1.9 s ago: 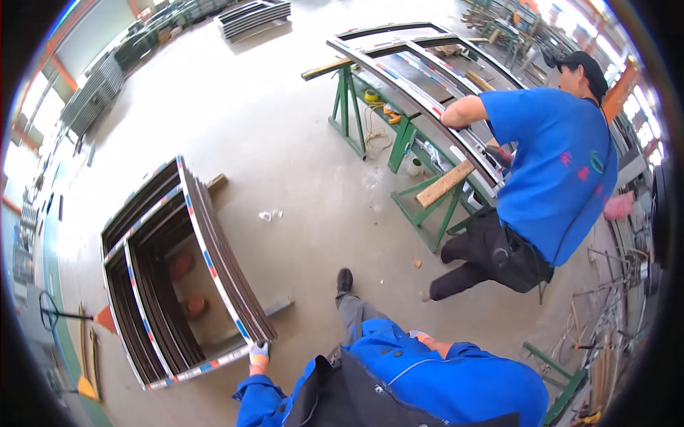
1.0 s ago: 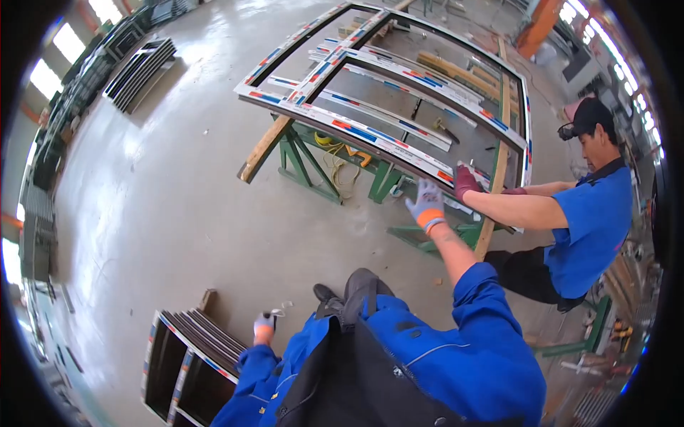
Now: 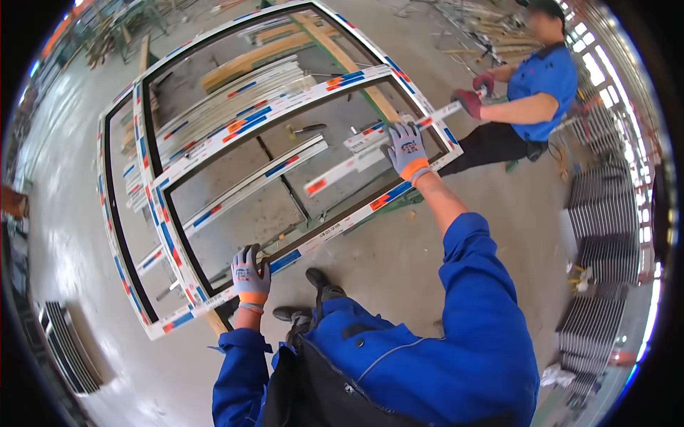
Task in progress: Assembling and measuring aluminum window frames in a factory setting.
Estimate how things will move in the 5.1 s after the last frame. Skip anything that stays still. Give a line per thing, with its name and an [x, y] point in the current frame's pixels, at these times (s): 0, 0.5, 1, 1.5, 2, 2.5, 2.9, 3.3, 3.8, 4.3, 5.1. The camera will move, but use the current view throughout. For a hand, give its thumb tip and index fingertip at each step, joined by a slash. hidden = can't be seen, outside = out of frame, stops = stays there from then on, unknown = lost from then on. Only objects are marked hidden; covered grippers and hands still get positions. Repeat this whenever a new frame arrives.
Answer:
left hand: [265, 262]/[258, 245] [199, 260]/[172, 247] [193, 268]/[168, 259] [183, 270]/[168, 265] [178, 270]/[168, 268] [197, 271]/[167, 265] [197, 273]/[167, 266] [178, 270]/[164, 266] [190, 273]/[166, 264] [183, 272]/[163, 264] [194, 272]/[168, 263]
right hand: [386, 151]/[391, 131] [349, 174]/[358, 176] [342, 180]/[351, 185] stops

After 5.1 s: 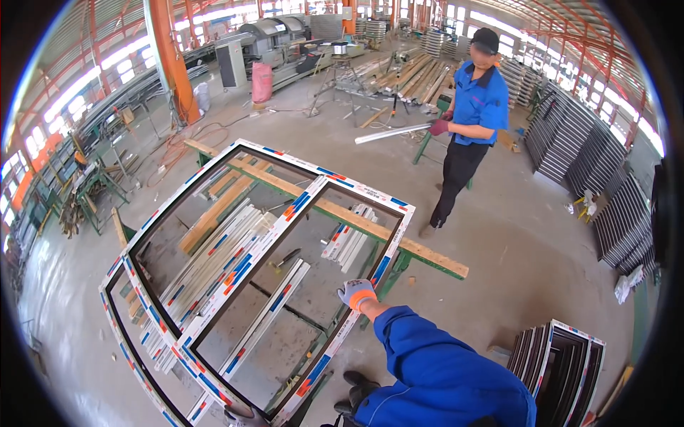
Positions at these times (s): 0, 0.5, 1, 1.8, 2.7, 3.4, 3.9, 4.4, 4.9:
aluminum window frame with printed protective tape: [240, 267] [240, 267] [240, 267] [240, 267] [240, 267] [240, 267] [240, 267] [207, 338] [209, 374]
short taped aluminum strip: [401, 131] [401, 131] [340, 323] [334, 337] [353, 309] [337, 341] [335, 349] [327, 318] hidden
left hand: [251, 405]/[224, 403] [259, 425]/[237, 426] [256, 420]/[241, 418] [305, 392]/[293, 390] [309, 397]/[291, 386] [311, 399]/[288, 392] [311, 405]/[292, 401] outside outside
right hand: [339, 291]/[348, 289] [352, 317]/[354, 307] [337, 335]/[321, 315] [337, 343]/[327, 329] [342, 354]/[318, 331] [340, 354]/[333, 339] [338, 358]/[330, 341] [312, 400]/[301, 383] outside

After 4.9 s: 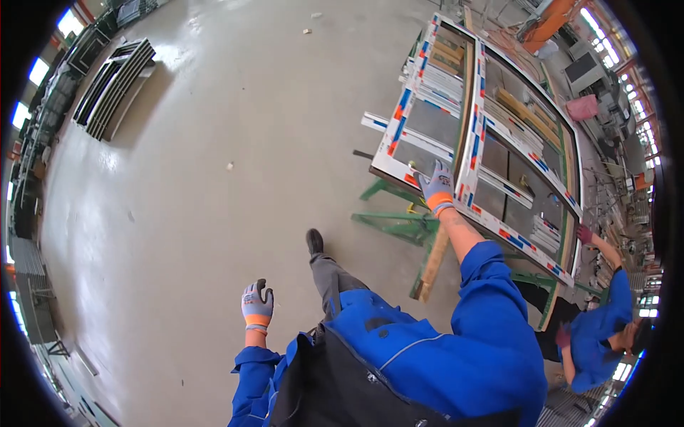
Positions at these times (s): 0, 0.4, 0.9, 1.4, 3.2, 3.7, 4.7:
aluminum window frame with printed protective tape: [508, 137] [519, 156] [511, 161] [506, 165] [439, 173] [271, 231] [146, 198]
left hand: [268, 291]/[264, 284] [223, 293]/[223, 297] [196, 156]/[192, 159] [327, 29]/[331, 28] [395, 50]/[398, 66] [297, 92]/[296, 109] [202, 92]/[196, 107]
right hand: [419, 175]/[437, 160] [405, 99]/[430, 103] [396, 92]/[414, 102] [387, 80]/[400, 94] outside outside outside

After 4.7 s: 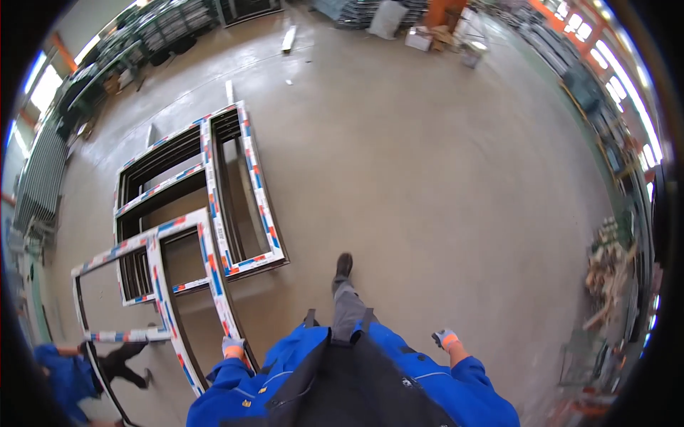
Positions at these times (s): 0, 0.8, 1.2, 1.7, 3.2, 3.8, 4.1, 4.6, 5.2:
aluminum window frame with printed protective tape: [144, 334] [181, 235] [184, 231] [186, 223] [248, 403] stops
left hand: [245, 335]/[231, 334] [295, 242]/[280, 246] [313, 240]/[295, 243] [316, 233]/[301, 236] [384, 355]/[387, 352] [349, 388]/[356, 385] outside [327, 425]/[332, 426] outside
right hand: [433, 333]/[436, 336] [486, 229]/[486, 233] [525, 314]/[526, 316] [525, 225]/[527, 225] [291, 247]/[293, 243] [231, 341]/[234, 338] [234, 356]/[234, 352] [199, 394]/[201, 393] [232, 387]/[230, 382]

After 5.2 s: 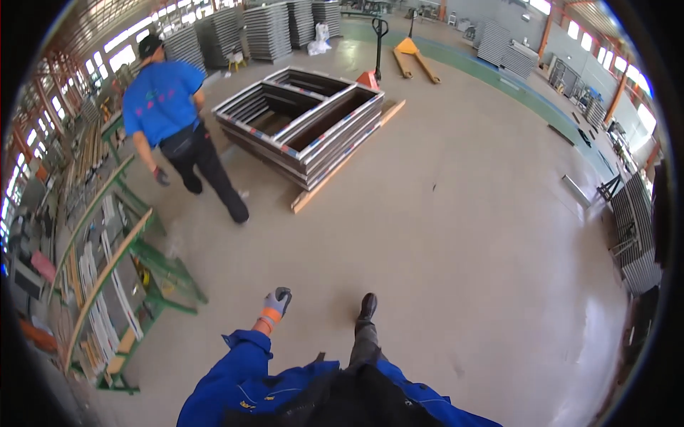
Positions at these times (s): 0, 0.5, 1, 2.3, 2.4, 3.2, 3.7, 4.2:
pair of brown taped window frames: [305, 98] [305, 98] [305, 98] [319, 102] [309, 102] [266, 75] [239, 89] [214, 105]
left hand: [293, 290]/[291, 289] [297, 326]/[294, 326] [314, 257]/[316, 259] [334, 239]/[333, 244] [323, 232]/[322, 237] [317, 290]/[318, 297] [405, 293]/[409, 296] [320, 382]/[324, 385]
right hand: [398, 383]/[402, 381] [419, 252]/[420, 255] [385, 203]/[392, 204] [377, 187]/[376, 185] [371, 184]/[371, 183] [280, 139]/[286, 146] [252, 169]/[258, 174] [237, 174]/[244, 179]

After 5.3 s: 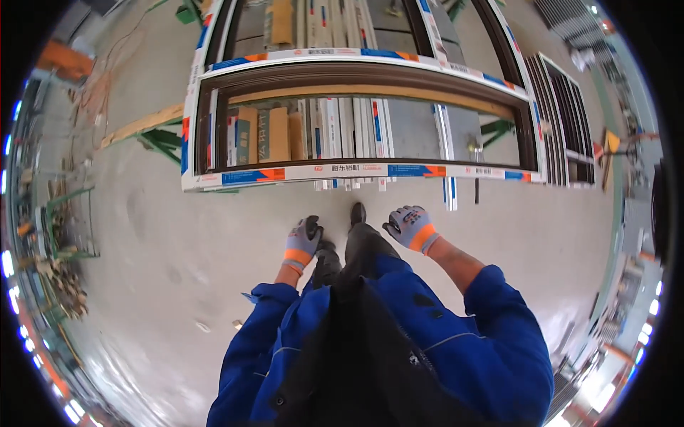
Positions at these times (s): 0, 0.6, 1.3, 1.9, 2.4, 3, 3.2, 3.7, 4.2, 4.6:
long taped aluminum strip: hidden [360, 185] [375, 224] [377, 198] [326, 126] [311, 126] [301, 125] [288, 125] [282, 125] [300, 132]
left hand: [320, 229]/[314, 218] [292, 271]/[288, 263] [322, 244]/[321, 222] [235, 208]/[236, 184] [184, 138]/[176, 113] [159, 147]/[155, 129] [154, 150]/[151, 131] [156, 149]/[150, 126] [158, 153]/[151, 136] [172, 159]/[166, 135]
right hand: [389, 217]/[397, 213] [361, 228]/[366, 222] [451, 306]/[456, 306] [490, 192]/[497, 177] [415, 119]/[414, 100] [384, 116]/[389, 108] [376, 114]/[384, 104] [367, 108]/[368, 97] [355, 114]/[360, 102] [370, 125]/[377, 114]

